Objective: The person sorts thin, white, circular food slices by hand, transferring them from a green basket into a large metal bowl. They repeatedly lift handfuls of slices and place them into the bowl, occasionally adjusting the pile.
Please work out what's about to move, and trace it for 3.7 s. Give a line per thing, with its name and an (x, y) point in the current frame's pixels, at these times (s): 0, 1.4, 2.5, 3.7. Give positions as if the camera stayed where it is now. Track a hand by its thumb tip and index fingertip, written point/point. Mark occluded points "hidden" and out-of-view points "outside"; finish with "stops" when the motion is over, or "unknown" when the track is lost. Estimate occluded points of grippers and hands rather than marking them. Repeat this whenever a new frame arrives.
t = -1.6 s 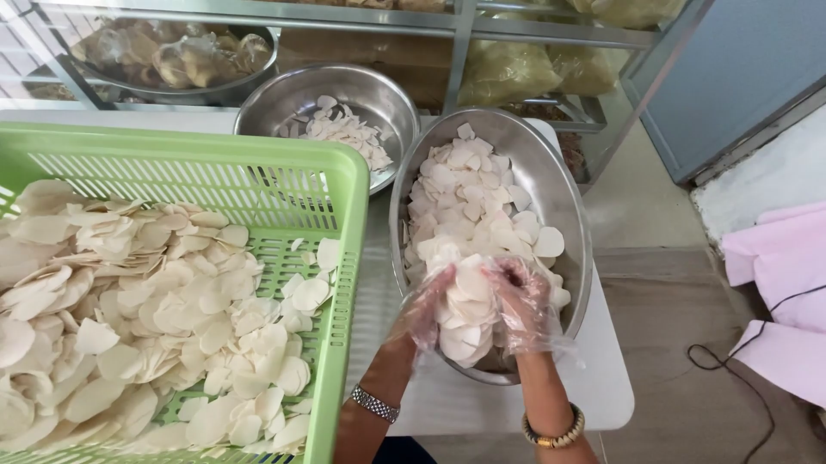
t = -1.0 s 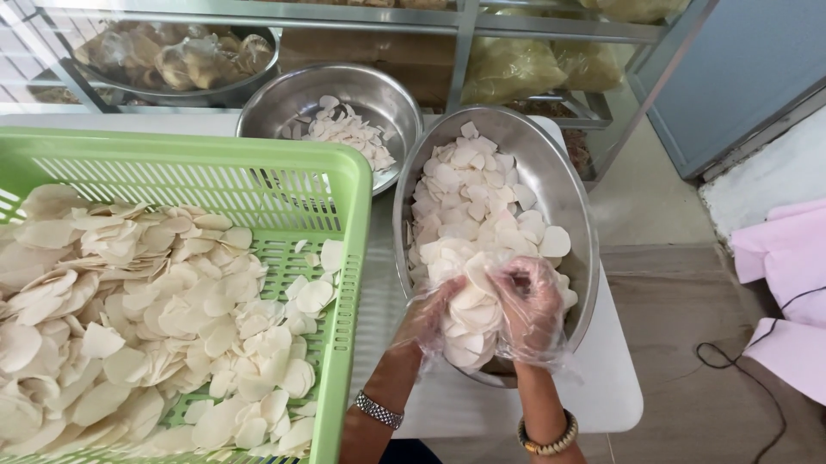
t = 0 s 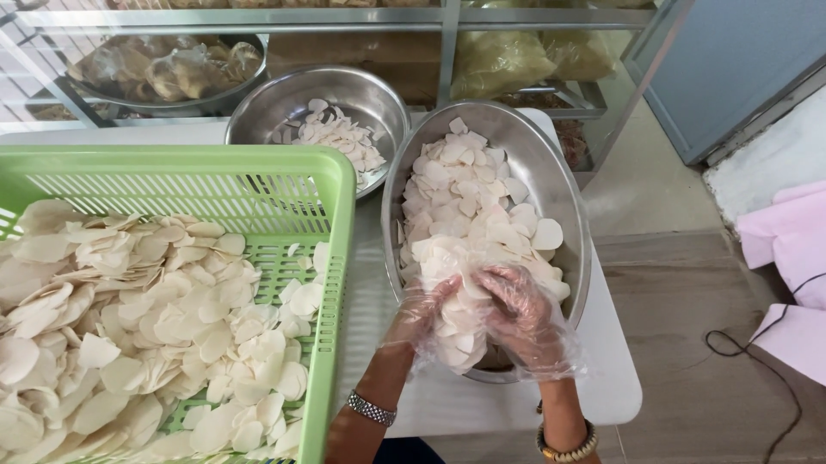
left hand: (488, 265)/(467, 273) (450, 282)/(444, 277) (458, 249)/(451, 269) (431, 233)/(441, 239)
right hand: (472, 317)/(472, 281) (492, 303)/(489, 286) (531, 281)/(538, 270) (479, 307)/(460, 259)

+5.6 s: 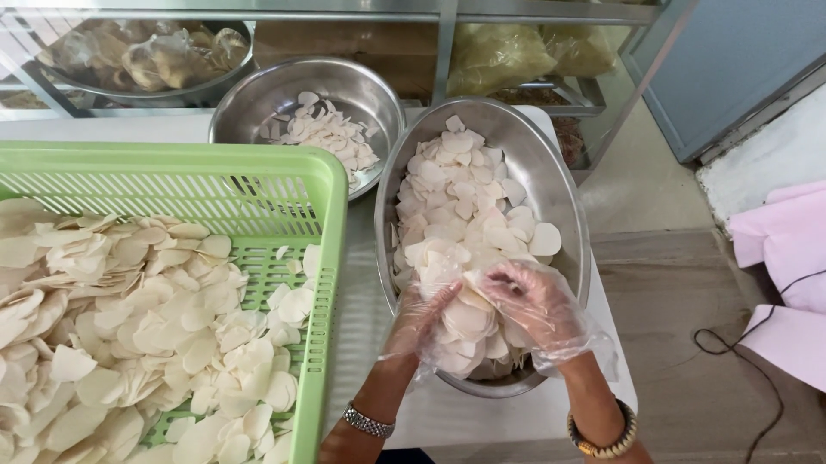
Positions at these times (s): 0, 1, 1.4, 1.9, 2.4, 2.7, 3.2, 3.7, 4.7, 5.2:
left hand: (467, 282)/(447, 273) (484, 282)/(445, 271) (485, 281)/(448, 270) (477, 280)/(455, 269) (467, 279)/(456, 263) (464, 279)/(456, 260) (461, 277)/(451, 256) (475, 266)/(455, 266) (471, 277)/(448, 276) (471, 277)/(452, 275)
right hand: (480, 295)/(484, 279) (474, 292)/(477, 283) (502, 274)/(508, 279) (488, 278)/(494, 269) (532, 257)/(539, 240) (485, 170)/(492, 162) (510, 279)/(490, 258) (496, 269)/(505, 258) (484, 287)/(484, 269) (497, 269)/(500, 260)

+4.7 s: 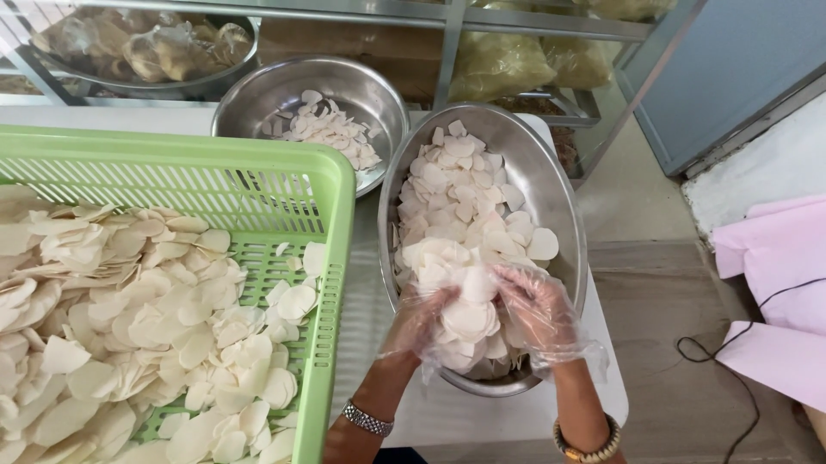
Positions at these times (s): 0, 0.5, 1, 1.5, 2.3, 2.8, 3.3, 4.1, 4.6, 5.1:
handful of thin white slices: (457, 294) (458, 292) (455, 288) (457, 287) (448, 287) (445, 286) stops
round white slice: hidden hidden hidden hidden (518, 283) (535, 278) hidden hidden hidden hidden
left hand: (476, 278)/(451, 277) (475, 278)/(455, 276) (456, 283)/(438, 285) (460, 282)/(458, 269) (467, 265)/(456, 260) (457, 264)/(457, 266) (442, 269)/(462, 270) (442, 272)/(452, 270) (443, 271)/(437, 266) (444, 265)/(444, 261)
right hand: (488, 288)/(488, 270) (499, 271)/(501, 262) (457, 168)/(458, 167) (511, 183)/(510, 178) (517, 277)/(524, 263) (549, 274)/(558, 259) (525, 289)/(528, 272) (513, 260)/(516, 247) (482, 171)/(481, 167) (496, 290)/(493, 261)

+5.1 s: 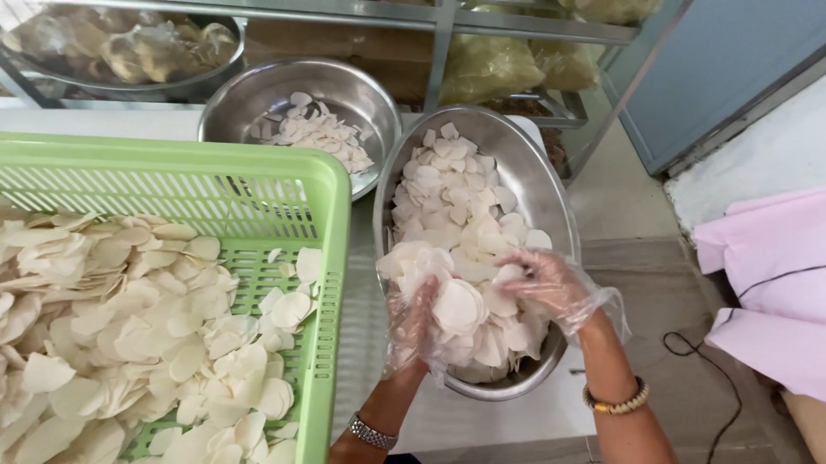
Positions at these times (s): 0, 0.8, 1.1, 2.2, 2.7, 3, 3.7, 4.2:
handful of thin white slices: (436, 291) (432, 280) (438, 296) (440, 263) (427, 252) (437, 254) (410, 242) (414, 247)
left hand: (440, 269)/(440, 265) (415, 262)/(453, 282) (437, 250)/(436, 266) (415, 236)/(428, 245) (401, 242)/(421, 237) (423, 236)/(445, 233) (403, 262)/(394, 238) (426, 229)/(420, 234)
right hand: (492, 292)/(488, 264) (442, 331)/(445, 267) (431, 364)/(459, 281) (464, 314)/(473, 263) (474, 291)/(491, 254) (443, 283)/(459, 234) (490, 348)/(463, 301) (462, 362)/(451, 329)

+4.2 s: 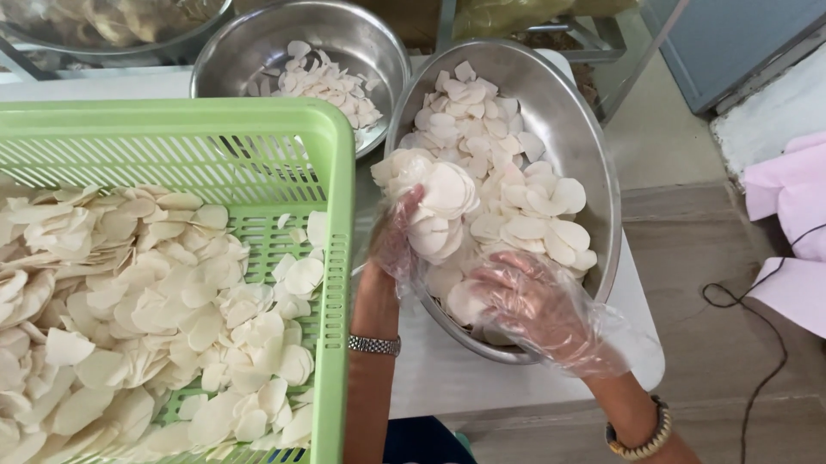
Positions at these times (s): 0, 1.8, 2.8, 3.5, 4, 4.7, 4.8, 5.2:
handful of thin white slices: (429, 200) (469, 240) (466, 239) (468, 240) (466, 238) (460, 238) (462, 237) (467, 230)
round white slice: hidden hidden hidden hidden hidden (541, 231) (556, 244) hidden
left hand: (440, 178)/(435, 186) (444, 238)/(469, 223) (461, 253)/(454, 233) (458, 246)/(452, 228) (422, 230)/(476, 245) (447, 241)/(454, 232) (451, 238)/(458, 230) (418, 232)/(474, 248)
right hand: (485, 321)/(472, 287) (518, 248)/(521, 206) (520, 253)/(523, 221) (582, 240)/(593, 229) (514, 255)/(511, 236) (563, 243)/(570, 236) (578, 248)/(591, 237) (500, 264)/(516, 233)

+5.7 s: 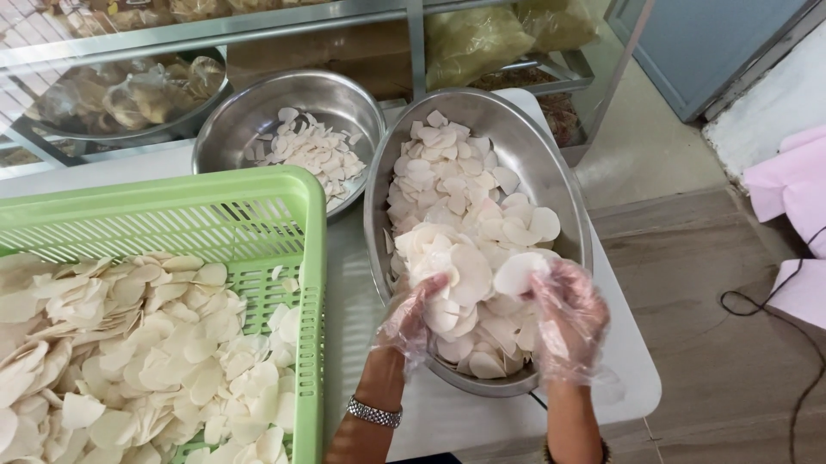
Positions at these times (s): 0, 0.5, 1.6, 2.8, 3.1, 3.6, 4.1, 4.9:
handful of thin white slices: (444, 273) (445, 274) (444, 269) (424, 256) (422, 264) (433, 263) stops
left hand: (447, 275)/(446, 263) (421, 252)/(448, 241) (435, 254)/(454, 265) (409, 248)/(449, 249) (405, 231)/(437, 245) (411, 241)/(448, 242) (427, 251)/(443, 252) (424, 248)/(440, 251)
right hand: (535, 280)/(546, 266) (500, 290)/(503, 268) (459, 289)/(460, 272) (435, 306)/(430, 291) (424, 241)/(427, 223) (414, 178)/(405, 147) (455, 286)/(460, 251) (482, 282)/(489, 272)

